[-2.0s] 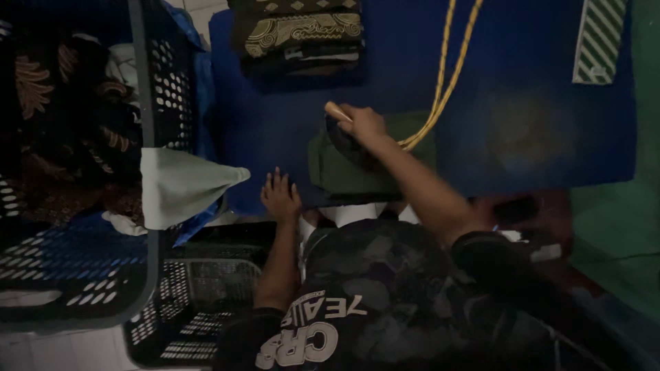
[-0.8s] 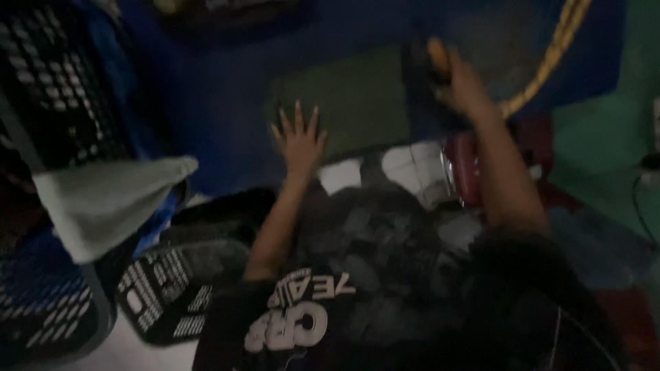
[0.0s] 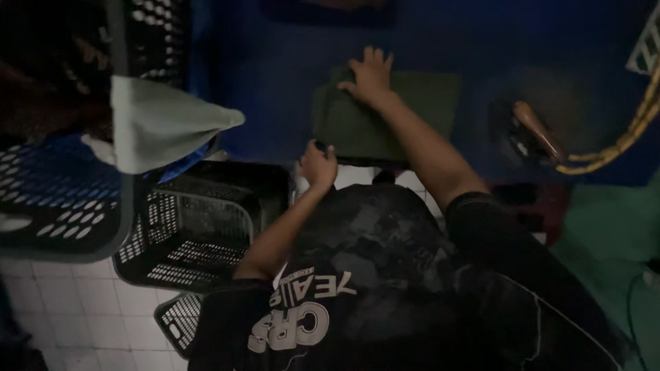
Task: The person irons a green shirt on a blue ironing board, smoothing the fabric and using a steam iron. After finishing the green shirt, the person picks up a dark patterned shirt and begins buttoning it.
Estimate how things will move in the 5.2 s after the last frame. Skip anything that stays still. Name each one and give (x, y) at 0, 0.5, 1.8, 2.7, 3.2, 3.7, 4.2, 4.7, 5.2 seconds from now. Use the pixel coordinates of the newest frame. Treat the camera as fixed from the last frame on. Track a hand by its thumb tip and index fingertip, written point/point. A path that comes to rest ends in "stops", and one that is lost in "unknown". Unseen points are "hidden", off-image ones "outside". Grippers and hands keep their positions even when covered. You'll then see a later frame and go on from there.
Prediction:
steam iron with wooden handle: (524, 132) (524, 132) (519, 130) (400, 97) (390, 96) (421, 105) (364, 72) (466, 82) (499, 119)
folded green shirt: (384, 118) (385, 117) (394, 105) (384, 101) stops
left hand: (332, 145)/(312, 137) (342, 136)/(323, 120) (357, 146)/(366, 133) (292, 135)/(283, 117) (294, 132)/(288, 114) (284, 128)/(278, 113) (283, 127)/(277, 111) (291, 120)/(285, 109) (356, 96)/(345, 72)
right hand: (343, 82)/(350, 57) (383, 83)/(390, 58) (526, 126)/(541, 109) (397, 88)/(398, 61) (389, 94)/(388, 65) (416, 96)/(426, 68) (354, 66)/(350, 40) (465, 73)/(476, 49) (497, 117)/(522, 91)

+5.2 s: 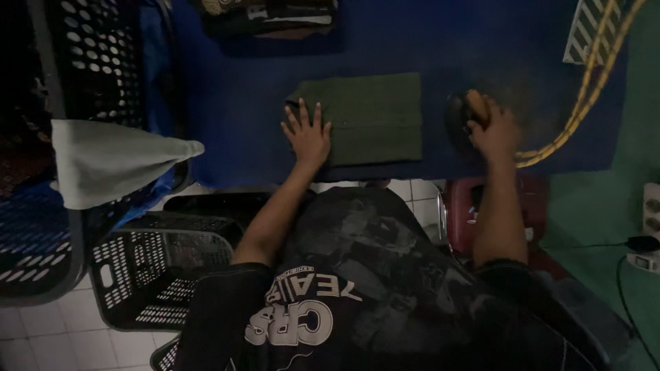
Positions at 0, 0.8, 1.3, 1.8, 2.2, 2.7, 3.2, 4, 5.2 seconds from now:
steam iron with wooden handle: (471, 126) (419, 96) (319, 111) (411, 101) (487, 122) (507, 114) stops
folded green shirt: (359, 120) (359, 120) (359, 120) (359, 120) (359, 120) (369, 115) (367, 106) outside outside
left hand: (331, 120)/(318, 99) (312, 154)/(308, 135) (272, 168)/(262, 153) (262, 171)/(255, 159) (281, 140)/(274, 135) (317, 120)/(311, 128) (324, 125)/(322, 121) outside (305, 19)/outside
right hand: (471, 124)/(490, 97) (422, 101)/(423, 77) (326, 106)/(313, 80) (417, 88)/(426, 62) (490, 119)/(511, 110) (418, 130)/(433, 111) (418, 110)/(420, 103) outside (373, 165)/(361, 154)

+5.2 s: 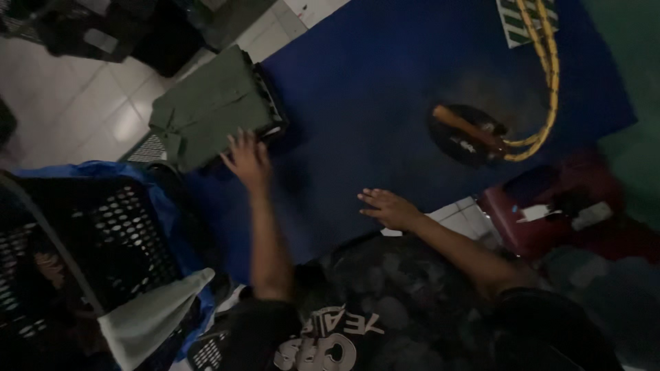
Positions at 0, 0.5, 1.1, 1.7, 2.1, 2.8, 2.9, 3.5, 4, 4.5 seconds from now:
dark patterned batik shirt: (52, 283) (52, 283) (52, 283) (95, 330) (87, 287) (323, 226) (321, 201) (342, 187) (331, 217) (336, 217)
left hand: (260, 139)/(252, 126) (322, 201)/(309, 191) (80, 283)/(60, 291) (81, 289)/(78, 297) (109, 275)/(124, 273) (281, 287)/(261, 293) (269, 264)/(257, 262) (306, 226)/(299, 217) (367, 168)/(365, 148) (305, 202)/(310, 190)
right hand: (378, 214)/(362, 210) (378, 211)/(364, 207) (387, 198)/(371, 196) (388, 201)/(370, 198) (370, 190)/(365, 183) (426, 143)/(432, 127) (439, 128)/(448, 110) (422, 167)/(431, 145) (405, 189)/(402, 160) (416, 176)/(411, 164)

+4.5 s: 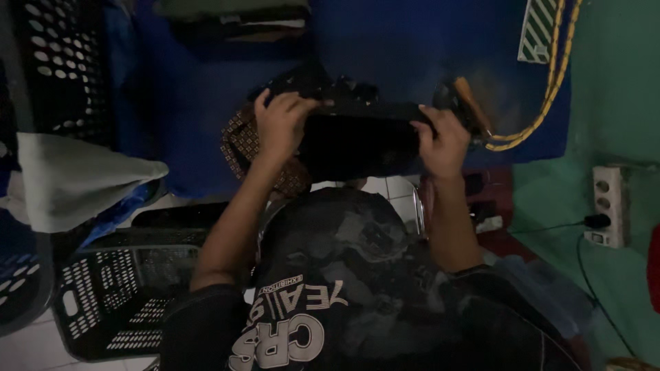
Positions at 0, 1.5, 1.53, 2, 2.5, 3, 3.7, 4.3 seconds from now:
dark patterned batik shirt: (335, 134) (328, 147) (328, 147) (325, 144) (331, 150) (304, 153) stops
left hand: (299, 111)/(313, 99) (295, 148)/(300, 141) (294, 147)/(300, 140) (296, 140)/(302, 131) (329, 126)/(327, 124) (368, 155)/(371, 153) (360, 148)/(363, 145) (360, 157)/(361, 141)
right hand: (418, 124)/(421, 110) (400, 138)/(398, 126) (404, 135)/(401, 123) (398, 127)/(409, 119) (404, 133)/(409, 135) (374, 156)/(389, 152) (370, 160)/(374, 146) (375, 151)/(376, 149)

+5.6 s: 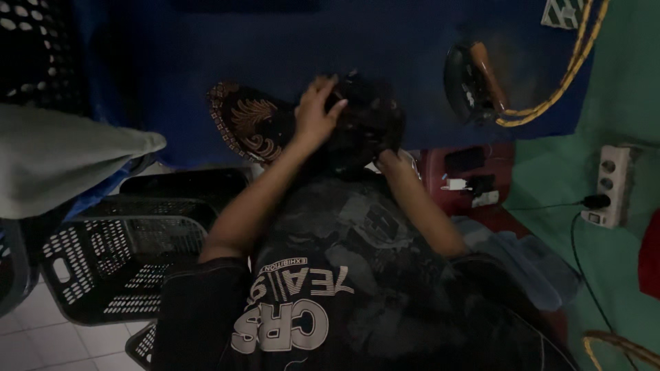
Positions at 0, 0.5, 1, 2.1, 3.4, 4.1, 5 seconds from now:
dark patterned batik shirt: (320, 124) (364, 88) (475, 32) (347, 56) (347, 59) (346, 62) (343, 69)
left hand: (338, 103)/(334, 87) (275, 16)/(273, 9) outside (328, 85)/(327, 75) (347, 79)/(345, 66) (333, 84)/(339, 72) (342, 82)/(341, 76)
right hand: (381, 119)/(367, 111) (544, 73)/(535, 61) outside (356, 81)/(368, 71) (365, 87)/(367, 80) (357, 84)/(362, 81) (348, 89)/(350, 83)

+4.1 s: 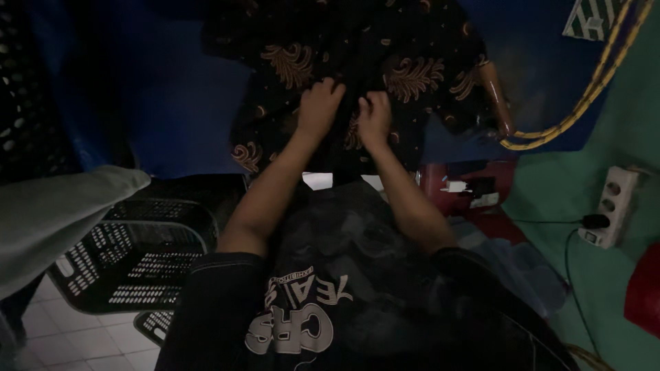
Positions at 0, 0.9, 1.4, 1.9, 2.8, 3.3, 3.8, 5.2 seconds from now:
dark patterned batik shirt: (349, 72) (345, 80) (345, 78) (343, 79) (346, 77) (346, 94) (338, 120) (343, 113)
left hand: (334, 96)/(340, 83) (343, 95)/(343, 88) (341, 93)/(341, 86) (342, 95)/(343, 87) (329, 119)/(328, 104) (312, 167)/(322, 155) (302, 170)/(311, 169) (294, 167)/(302, 161)
right hand: (360, 95)/(366, 92) (350, 102)/(352, 95) (345, 103)/(347, 94) (347, 102)/(352, 100) (357, 108)/(362, 109) (353, 148)/(358, 145) (360, 151)/(361, 144) (376, 156)/(377, 150)

